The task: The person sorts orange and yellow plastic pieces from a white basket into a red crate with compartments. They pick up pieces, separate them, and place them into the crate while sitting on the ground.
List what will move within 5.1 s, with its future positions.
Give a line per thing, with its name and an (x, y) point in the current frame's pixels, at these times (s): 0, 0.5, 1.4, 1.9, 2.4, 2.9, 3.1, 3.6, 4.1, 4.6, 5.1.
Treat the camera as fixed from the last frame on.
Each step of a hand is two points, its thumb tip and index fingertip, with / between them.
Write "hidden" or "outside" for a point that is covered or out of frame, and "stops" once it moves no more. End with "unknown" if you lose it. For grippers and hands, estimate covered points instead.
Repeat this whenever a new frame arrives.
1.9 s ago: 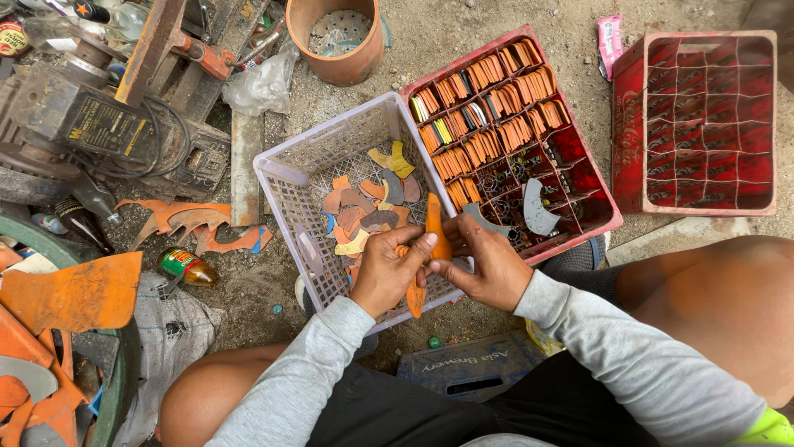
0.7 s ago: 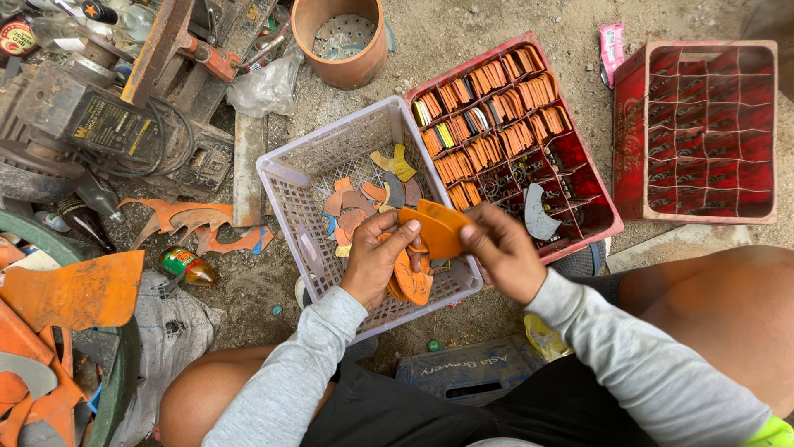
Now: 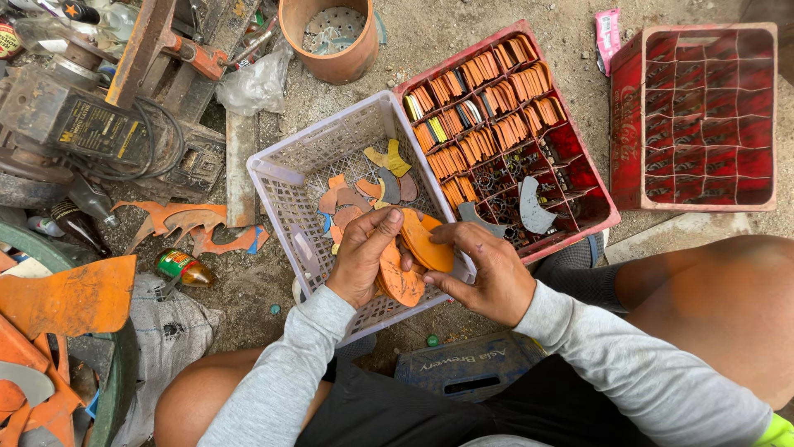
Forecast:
stack of curved orange plastic pieces: (426, 241) (425, 233) (471, 217) (479, 211) (469, 220) stops
bunch of orange plastic pieces: (399, 278) (397, 275) (345, 238) (272, 221) (252, 224) (222, 239) (220, 233) (238, 238) (283, 234) (249, 224) (228, 237)
curved orange piece with white lettering: hidden hidden hidden hidden hidden hidden hidden hidden (358, 204) (260, 169) (237, 175)
left hand: (395, 212)/(415, 222) (402, 211)/(413, 235) (339, 176)/(359, 188) (230, 151)/(268, 157) (209, 155)/(247, 155) (198, 174)/(224, 170) (205, 177)/(227, 175) (236, 185)/(247, 180) (310, 205)/(302, 202) (256, 168)/(267, 158) (241, 181)/(245, 165)
right hand: (428, 284)/(435, 238) (443, 262)/(435, 240) (482, 236)/(485, 222) (494, 241)/(496, 220) (477, 238)/(487, 218) (402, 197)/(419, 184) (397, 187)/(420, 169) (389, 194)/(416, 194) (354, 211)/(375, 218) (336, 202)/(333, 181) (398, 242)/(380, 219)

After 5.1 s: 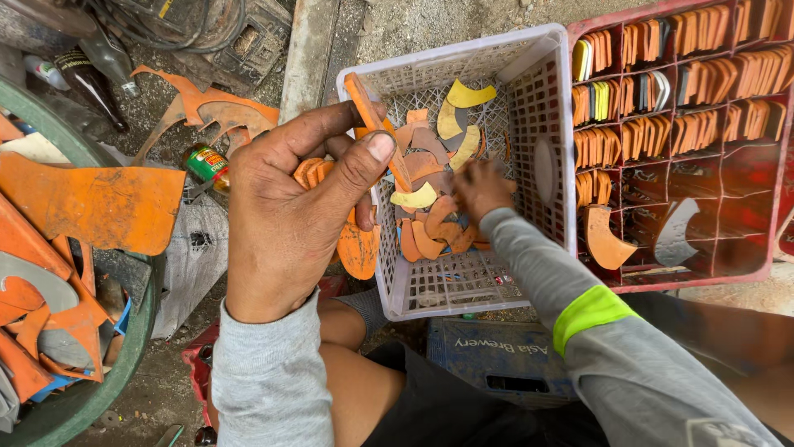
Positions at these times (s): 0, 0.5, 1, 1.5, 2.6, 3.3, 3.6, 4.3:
bunch of orange plastic pieces: (347, 217) (353, 222) (358, 224) (357, 224) (357, 224) (366, 224) (354, 220) (351, 216)
curved orange piece with white lettering: (376, 128) (382, 131) (390, 131) (391, 127) (389, 137) (404, 145) (387, 141) (393, 147)
curved orange plastic piece: hidden (456, 183) (489, 126) stops
left hand: (386, 143)/(386, 112) (392, 150)/(390, 120) (403, 153)/(397, 117) (407, 157)/(403, 119) (407, 172)/(401, 143) (420, 186)/(412, 156) (406, 179)/(396, 145) (409, 189)/(391, 145)
right hand: (459, 201)/(445, 169) (466, 177)/(458, 166) (469, 184)/(474, 164) (463, 215)/(457, 178) (436, 181)/(417, 158) (429, 179)/(429, 147) (438, 190)/(424, 169) (404, 155)/(385, 117)

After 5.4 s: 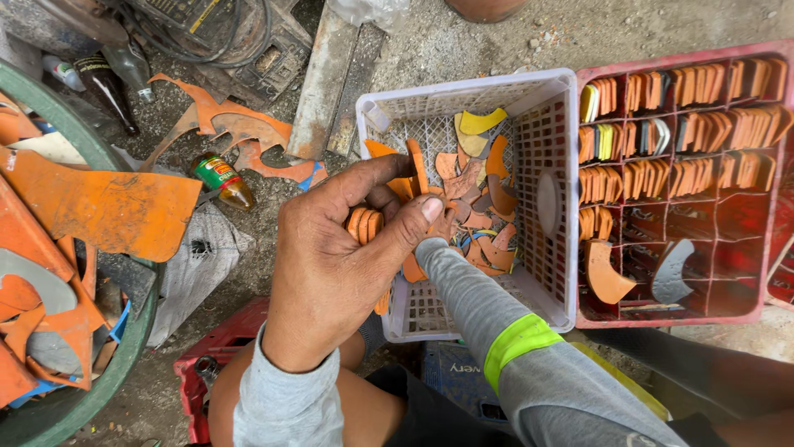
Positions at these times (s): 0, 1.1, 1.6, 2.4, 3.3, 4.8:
bunch of orange plastic pieces: (370, 233) (489, 299) (500, 308) (491, 295) (487, 296) (490, 278)
curved orange piece with white lettering: (418, 168) (540, 253) (555, 256) (544, 271) (553, 267) (592, 248)
left hand: (434, 204)/(424, 168) (534, 249)/(536, 245) (554, 267)/(546, 254) (537, 231)/(535, 250) (535, 219)/(529, 249) (527, 231)/(517, 248)
right hand: (392, 220)/(399, 198) (532, 302)/(556, 261) (552, 303)/(561, 270) (554, 313)/(552, 271) (560, 310)/(570, 271) (620, 270)/(611, 247)

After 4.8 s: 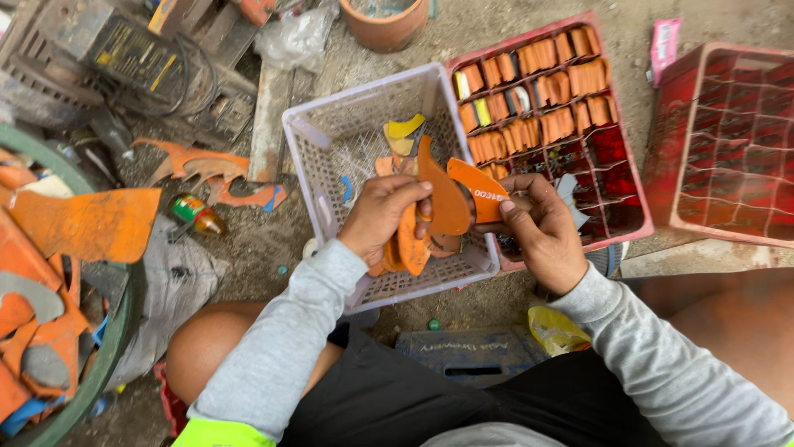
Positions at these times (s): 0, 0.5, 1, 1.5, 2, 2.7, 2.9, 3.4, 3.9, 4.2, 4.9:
bunch of orange plastic pieces: (412, 236) (365, 189) (388, 257) (384, 242) (381, 246) (381, 246) hidden hidden hidden hidden hidden
curved orange piece with white lettering: (481, 190) (507, 206) (531, 175) (561, 184) (566, 184) (498, 186) (469, 189) (446, 220) (454, 216) (465, 212) (498, 206)
curved orange plastic piece: (426, 151) (426, 151) (426, 151) (426, 151) (426, 141) (452, 173) (471, 176) (449, 222) (454, 217) (463, 215) hidden
left hand: (428, 187)/(426, 204) (368, 137)/(370, 156) (428, 207)/(418, 209) (392, 211)/(377, 197) (430, 145)/(416, 140) (452, 164)/(442, 172) (457, 181)/(450, 188) (422, 189)/(425, 177) (427, 186)/(435, 176) (434, 189)/(435, 168) (415, 183)/(411, 164)
right hand: (505, 201)/(497, 186) (518, 209)/(521, 204) (537, 190)/(529, 181) (570, 196)/(572, 191) (591, 196)/(581, 187) (495, 206)/(506, 187) (465, 213)/(475, 189) (456, 253)/(452, 224) (476, 239)/(461, 214) (487, 236)/(473, 213) (503, 238)/(518, 206)

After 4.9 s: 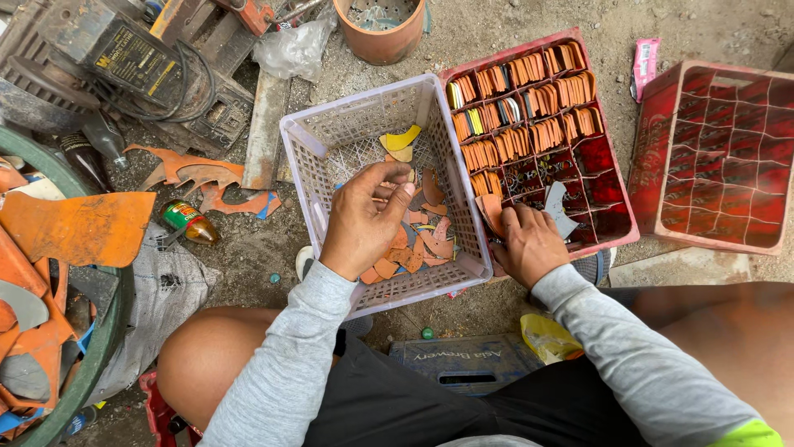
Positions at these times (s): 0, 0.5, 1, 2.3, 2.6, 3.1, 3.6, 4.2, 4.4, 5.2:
stack of curved orange plastic pieces: (491, 214) (489, 213) (463, 236) (447, 247) (461, 257) (528, 206) (555, 199) (564, 201) stops
curved gray plastic piece: (558, 210) (558, 210) (558, 210) hidden hidden (570, 192) (593, 187) (536, 212) (509, 224) (507, 214)
left hand: (412, 187)/(408, 169) (421, 202)/(416, 187) (455, 213)/(451, 196) (452, 206)/(460, 215) (466, 209)/(470, 224) (441, 179)/(451, 178) (422, 177)/(426, 176) (409, 225)/(405, 221) (409, 219)/(413, 193) (395, 246)/(401, 225)
right hand: (497, 245)/(510, 214) (500, 238)/(503, 224) (461, 270)/(480, 248) (450, 291)/(461, 237) (453, 298)/(464, 269) (516, 236)/(552, 208) (533, 227)/(575, 201) (591, 215)/(590, 154) (508, 244)/(489, 223) (494, 234)/(486, 228)

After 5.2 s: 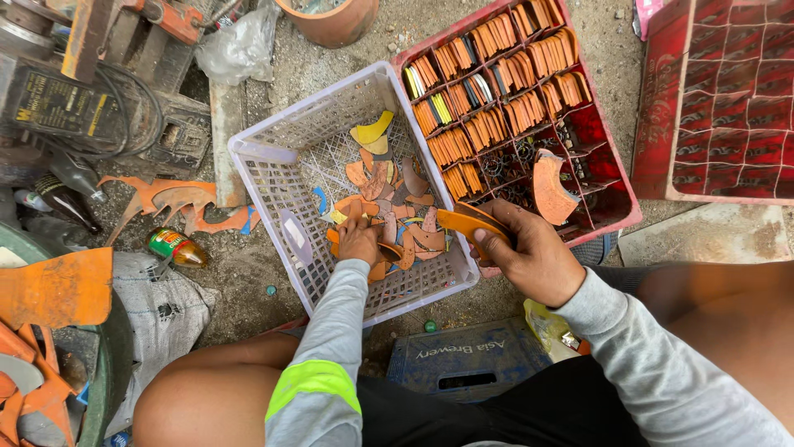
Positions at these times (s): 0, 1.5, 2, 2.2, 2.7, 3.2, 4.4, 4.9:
curved gray plastic piece: (481, 220) (420, 226) (414, 233) (412, 235) (417, 245) (420, 254) (410, 261) (412, 257)
thin curved orange plastic pieces: (386, 251) (411, 239) (406, 235) (405, 236) (413, 235) (423, 240) (400, 271) (402, 259)
left hand: (385, 244)/(389, 219) (396, 221)/(401, 196) (391, 217)/(402, 191) (394, 220)/(401, 188) (414, 229)/(408, 197) (407, 225)/(406, 204) (383, 220)/(403, 206) (392, 218)/(403, 211)
right hand: (475, 236)/(467, 228) (444, 244)/(436, 211) (425, 275)/(422, 221) (428, 272)/(441, 209) (447, 254)/(449, 212) (445, 244)/(446, 234) (438, 267)/(441, 239) (421, 297)/(422, 260)

